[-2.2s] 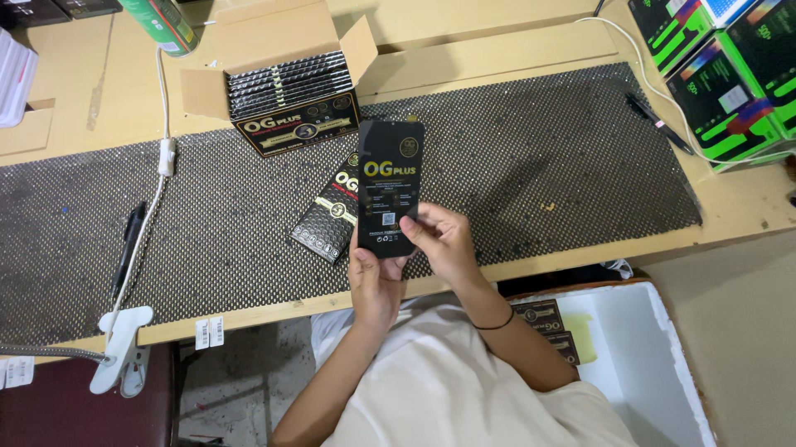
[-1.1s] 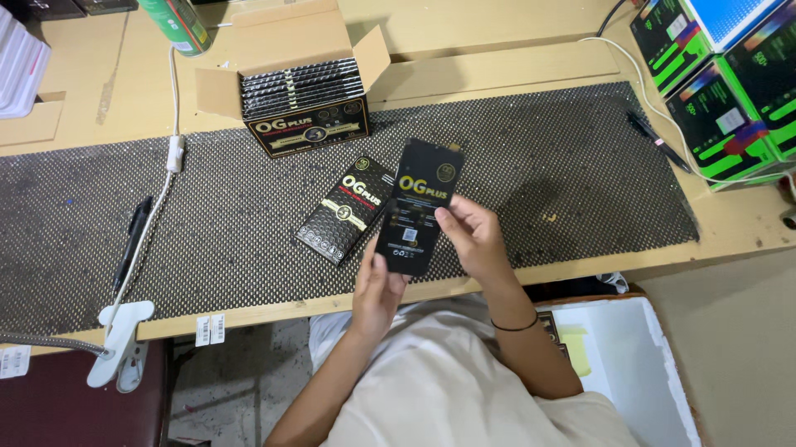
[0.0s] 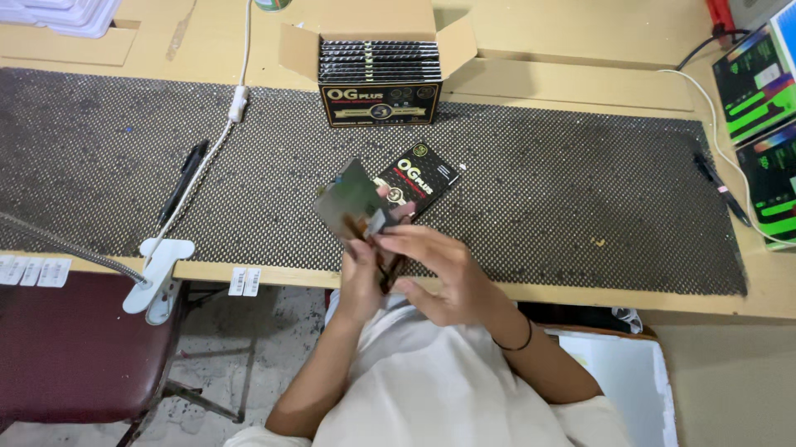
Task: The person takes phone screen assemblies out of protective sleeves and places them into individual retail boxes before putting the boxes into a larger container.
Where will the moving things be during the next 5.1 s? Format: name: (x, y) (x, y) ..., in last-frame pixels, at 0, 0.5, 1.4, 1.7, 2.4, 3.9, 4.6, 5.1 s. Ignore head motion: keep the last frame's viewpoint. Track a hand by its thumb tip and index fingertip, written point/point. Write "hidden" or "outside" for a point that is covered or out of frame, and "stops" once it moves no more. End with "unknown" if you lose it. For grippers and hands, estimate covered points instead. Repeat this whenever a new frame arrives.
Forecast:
phone screen assembly: (362, 223) (263, 242) (330, 236) (401, 230) (453, 246) (581, 182) (497, 183) hidden
black OG Plus sleeve: (412, 186) (412, 186) (412, 186) (412, 186) (412, 186) (463, 221) (462, 201) (411, 76)
small white barcode sticker: (251, 282) hidden hidden (486, 191) (495, 228) (614, 184) hidden hidden
left hand: (348, 239)/(384, 196) (262, 259)/(246, 207) (309, 245)/(311, 204) (430, 273)/(413, 212) (465, 272)/(458, 221) (461, 250)/(461, 188) (475, 226)/(453, 161) (379, 92)/(383, 72)
right hand: (395, 271)/(379, 238) (295, 240)/(306, 242) (336, 214)/(347, 210) (474, 210)/(480, 192) (471, 230)/(487, 194) (615, 195)/(663, 190) (506, 210)/(515, 174) (469, 118)/(474, 83)

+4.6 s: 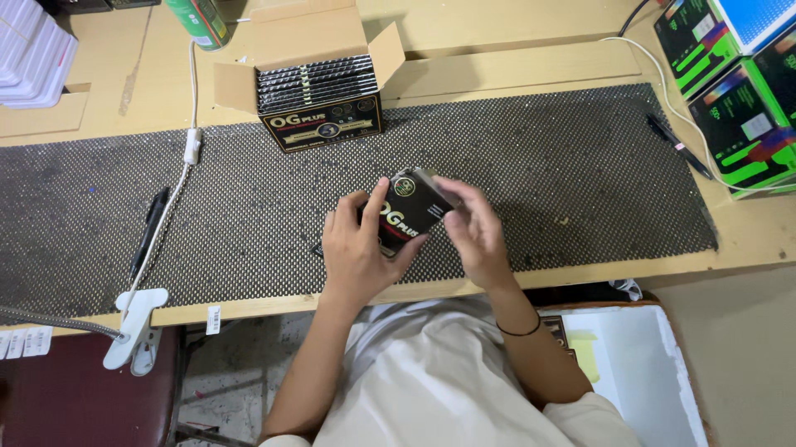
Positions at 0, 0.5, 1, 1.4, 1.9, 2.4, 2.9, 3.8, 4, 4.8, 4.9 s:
black OG Plus sleeve: (398, 216) (321, 107) (319, 54) (336, 66) (318, 71) (313, 65) hidden hidden hidden hidden hidden
black OG Plus cardboard box: (320, 106) (320, 106) (320, 106) (320, 106) (320, 106) (320, 106) (316, 93) stops
left hand: (421, 236)/(382, 179) (298, 125)/(296, 105) (283, 43)/(290, 35) (311, 70)/(319, 61) (302, 95)/(293, 86) (304, 82)/(298, 79) (225, 66)/(225, 52) (291, 96)/(279, 74) (295, 100)/(279, 79) (307, 125)/(281, 88) (303, 131)/(278, 91)
right hand: (447, 215)/(452, 179) (395, 132)/(395, 98) (324, 96)/(358, 82) (374, 57)/(374, 49) (343, 84)/(344, 80) (336, 70)/(335, 57) (392, 33)/(389, 4) (360, 66)/(351, 64) (352, 83)/(346, 70) (320, 128)/(325, 66) (316, 138)/(284, 48)

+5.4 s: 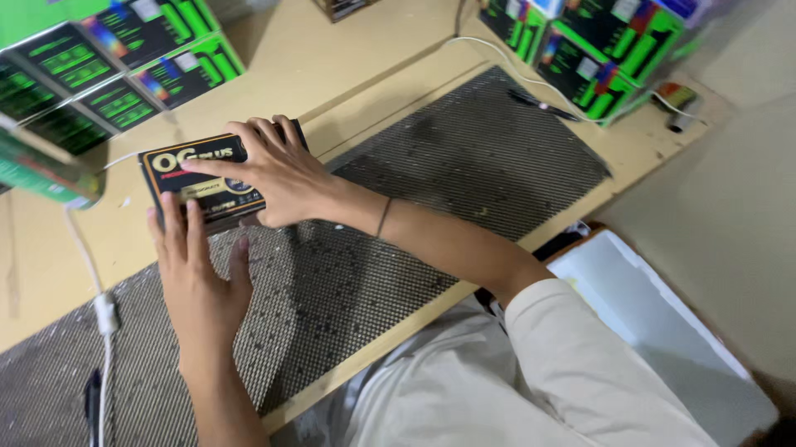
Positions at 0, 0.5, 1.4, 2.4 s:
black OG Plus cardboard box: (226, 178) (320, 157) (467, 167) hidden
left hand: (248, 240)/(201, 200) (290, 233)/(239, 200) (224, 327)/(107, 346) (330, 301)/(325, 292)
right hand: (256, 217)/(194, 164) (326, 205)/(322, 79) (443, 177)/(482, 156) (398, 284)/(391, 279)

